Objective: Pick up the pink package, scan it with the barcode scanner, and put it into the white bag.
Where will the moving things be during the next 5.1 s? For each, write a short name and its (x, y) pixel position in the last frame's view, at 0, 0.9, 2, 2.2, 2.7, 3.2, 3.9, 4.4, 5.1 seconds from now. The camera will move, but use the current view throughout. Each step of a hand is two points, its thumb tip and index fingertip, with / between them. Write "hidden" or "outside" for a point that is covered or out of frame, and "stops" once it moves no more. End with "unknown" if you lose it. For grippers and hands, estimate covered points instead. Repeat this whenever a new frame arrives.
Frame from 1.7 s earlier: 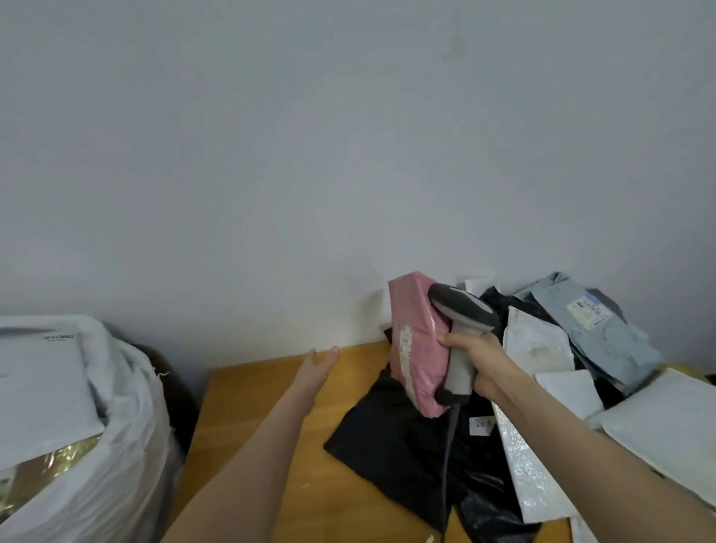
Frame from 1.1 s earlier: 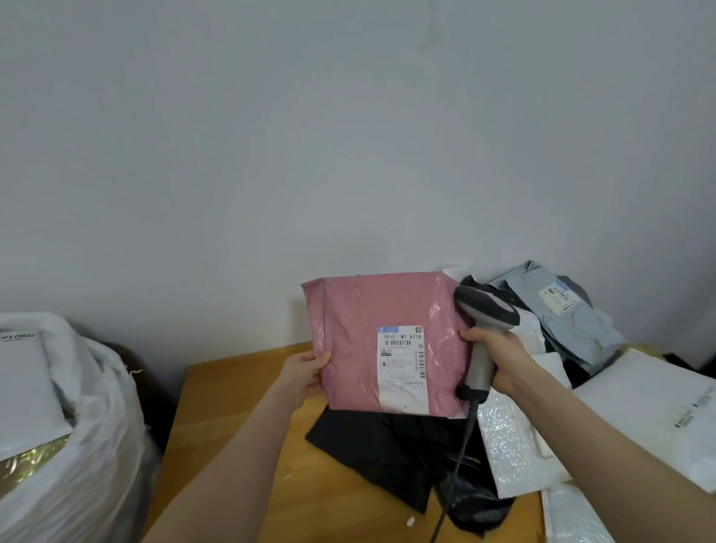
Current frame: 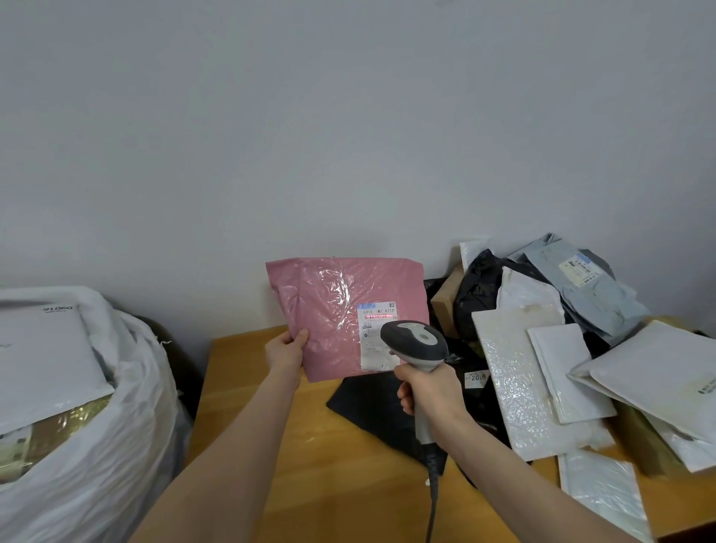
pink plastic mailer: (351, 318) (341, 321) (335, 320) (334, 320) (312, 328) (114, 339) outside outside outside
corded barcode scanner: (418, 365) (398, 373) (385, 371) (384, 369) (366, 384) (180, 381) outside outside outside
large white woven sack: (89, 431) (89, 431) (89, 431) (89, 431) (89, 431) (89, 431) (89, 431) (89, 431) outside
left hand: (305, 331)/(300, 332) (292, 335)/(288, 335) (284, 336)/(280, 335) (283, 335)/(279, 335) (251, 355)/(248, 353) outside outside outside outside
right hand: (396, 374)/(396, 384) (377, 383)/(376, 393) (366, 384)/(364, 393) (364, 379)/(363, 388) (340, 398)/(340, 407) (147, 409)/(155, 407) outside outside outside

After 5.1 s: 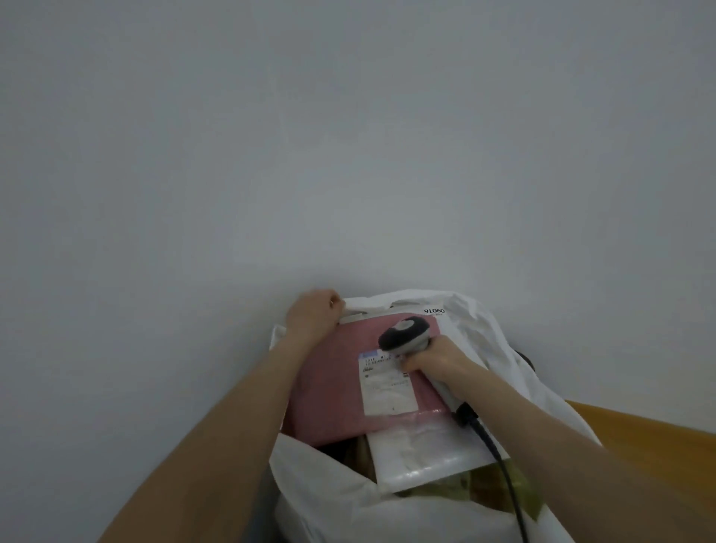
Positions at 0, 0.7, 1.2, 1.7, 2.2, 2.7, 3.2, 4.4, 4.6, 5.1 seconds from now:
pink plastic mailer: (365, 381) (363, 365) (379, 382) (373, 378) stops
corded barcode scanner: (416, 349) (407, 351) (431, 365) (516, 404) (681, 453) (657, 432) outside (503, 307) (514, 286) (502, 285)
large white woven sack: (420, 453) (409, 449) (420, 479) (442, 505) (453, 520) (470, 504) (451, 465) (438, 423) (439, 400) (425, 404)
left hand: (340, 301)/(337, 308) (319, 281)/(306, 266) (310, 402)/(286, 421) (425, 443)/(408, 433) outside (596, 480)/(590, 491) (483, 314)/(481, 302) (408, 310)/(394, 313) (392, 242)/(389, 245) (384, 250)/(378, 270)
right hand: (401, 372)/(406, 365) (393, 371)/(399, 360) (418, 392)/(417, 372) (493, 429)/(494, 408) (647, 466)/(647, 451) (606, 420)/(626, 433) (674, 327)/(681, 326) (498, 325)/(501, 321) (496, 296)/(505, 300) (502, 304)/(505, 300)

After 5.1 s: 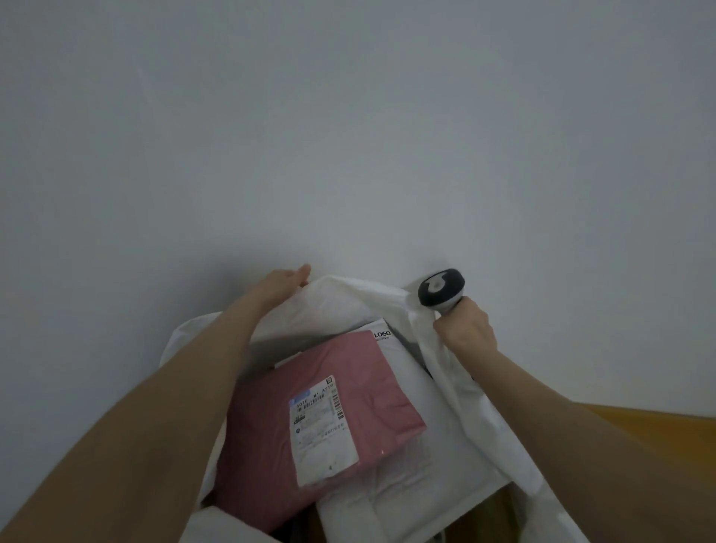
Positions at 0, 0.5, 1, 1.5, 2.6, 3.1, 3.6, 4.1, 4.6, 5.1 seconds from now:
corded barcode scanner: (445, 299) (481, 250) (427, 280) (470, 313) (620, 452) (524, 430) (624, 433) outside outside hidden
large white woven sack: (375, 437) (396, 426) (373, 448) (382, 489) outside (348, 515) (370, 521) outside stops
left hand: (311, 270)/(308, 291) (302, 260)/(303, 257) (233, 295)/(230, 290) (206, 390)/(152, 357) (472, 521)/(474, 424) (361, 463)/(379, 417) (365, 469)/(373, 421) (473, 443)/(464, 391) outside outside
right hand: (447, 322)/(450, 315) (483, 279)/(486, 267) (437, 302)/(435, 293) (490, 346)/(484, 336) (583, 469)/(599, 469) (489, 439)/(508, 435) (606, 459)/(622, 443) (695, 527)/(704, 538) outside unknown

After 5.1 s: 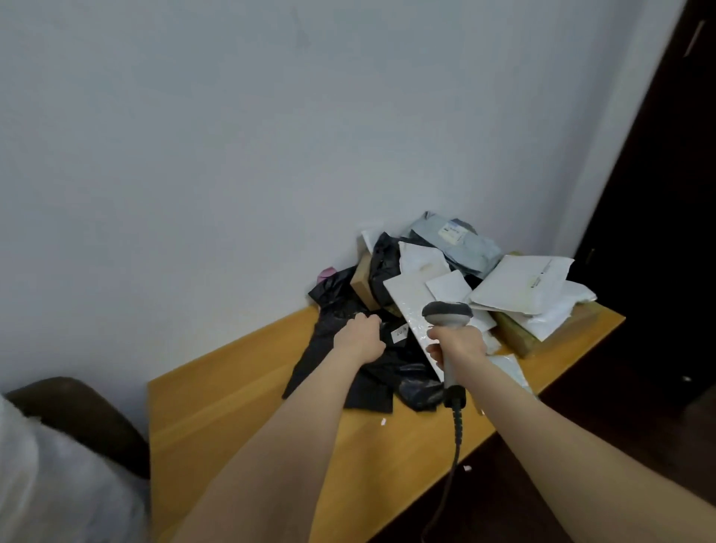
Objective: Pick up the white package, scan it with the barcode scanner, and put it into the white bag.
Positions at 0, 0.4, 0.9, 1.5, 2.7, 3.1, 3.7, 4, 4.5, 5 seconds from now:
corded barcode scanner: (450, 334) (490, 292) (577, 279) (563, 279) (462, 261) (368, 315) (347, 336) (356, 338) (358, 338) (362, 333)
white mailer with yellowish tape strip: (522, 283) (522, 283) (522, 283) (519, 275) (386, 285) (326, 341) (321, 358) (307, 334) (296, 326) (295, 321)
left hand: (383, 340)/(377, 318) (430, 313)/(414, 299) (533, 331)/(537, 286) (519, 313)/(516, 276) (328, 260)/(330, 263) (270, 322)/(270, 328) (293, 381)/(286, 392) (268, 357)/(264, 363) (253, 353)/(246, 357) (252, 348)/(245, 351)
right hand: (429, 335)/(434, 339) (473, 292)/(476, 298) (557, 274)/(570, 281) (548, 268)/(556, 280) (447, 258)/(450, 261) (354, 318)/(356, 315) (331, 342)/(337, 341) (344, 346)/(349, 351) (349, 357)/(353, 361) (353, 353)/(358, 357)

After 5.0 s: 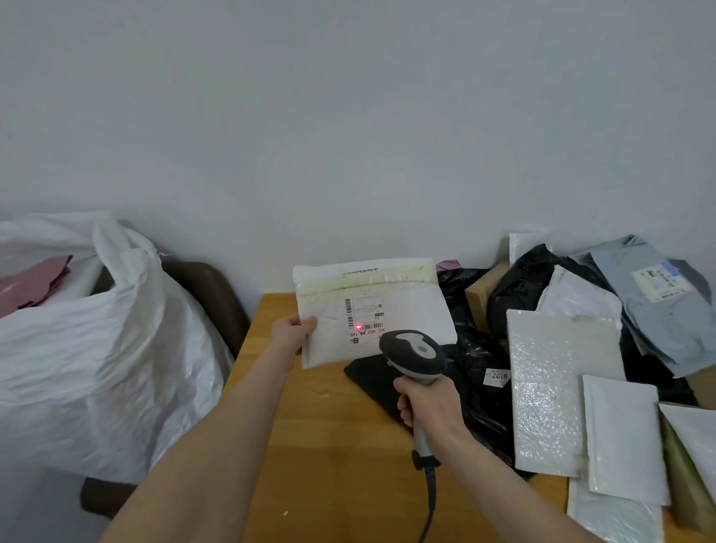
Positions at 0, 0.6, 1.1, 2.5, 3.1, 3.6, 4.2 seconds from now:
corded barcode scanner: (416, 373) (418, 379) (343, 273) (137, 251) (144, 243) (106, 250) (82, 251)
large white woven sack: (101, 353) (101, 353) (101, 353) (34, 344) (34, 351) (32, 342) (33, 349)
white mailer with yellowish tape strip: (371, 310) (370, 305) (294, 237) (128, 280) (150, 284) (158, 286) (158, 286)
left hand: (315, 319)/(311, 318) (309, 320)/(308, 319) (202, 262)/(207, 262) (21, 283)/(31, 261) (30, 265)/(44, 259) outside outside
right hand: (395, 389)/(397, 398) (396, 396)/(400, 405) (317, 281)/(324, 281) (125, 270)/(133, 264) (123, 252)/(140, 252) (93, 266)/(111, 262) (87, 269)/(80, 267)

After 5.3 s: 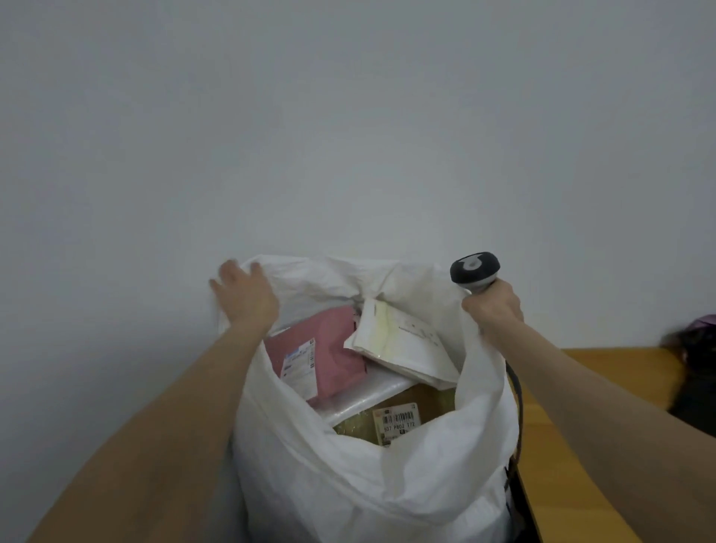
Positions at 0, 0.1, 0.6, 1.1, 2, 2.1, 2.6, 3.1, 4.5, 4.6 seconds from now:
corded barcode scanner: (478, 279) (482, 282) (497, 288) (626, 360) outside outside outside outside outside outside
large white woven sack: (375, 420) (375, 414) (385, 417) (350, 377) stops
white mailer with yellowish tape strip: (401, 343) (401, 343) (428, 368) (440, 369) hidden hidden hidden hidden hidden hidden
left hand: (262, 289)/(251, 269) (339, 289)/(334, 272) (415, 377)/(412, 357) (490, 285)/(483, 272) outside outside outside outside outside outside
right hand: (474, 305)/(478, 298) (478, 309)/(482, 299) (490, 314)/(493, 307) (588, 343)/(596, 357) outside outside outside outside outside outside

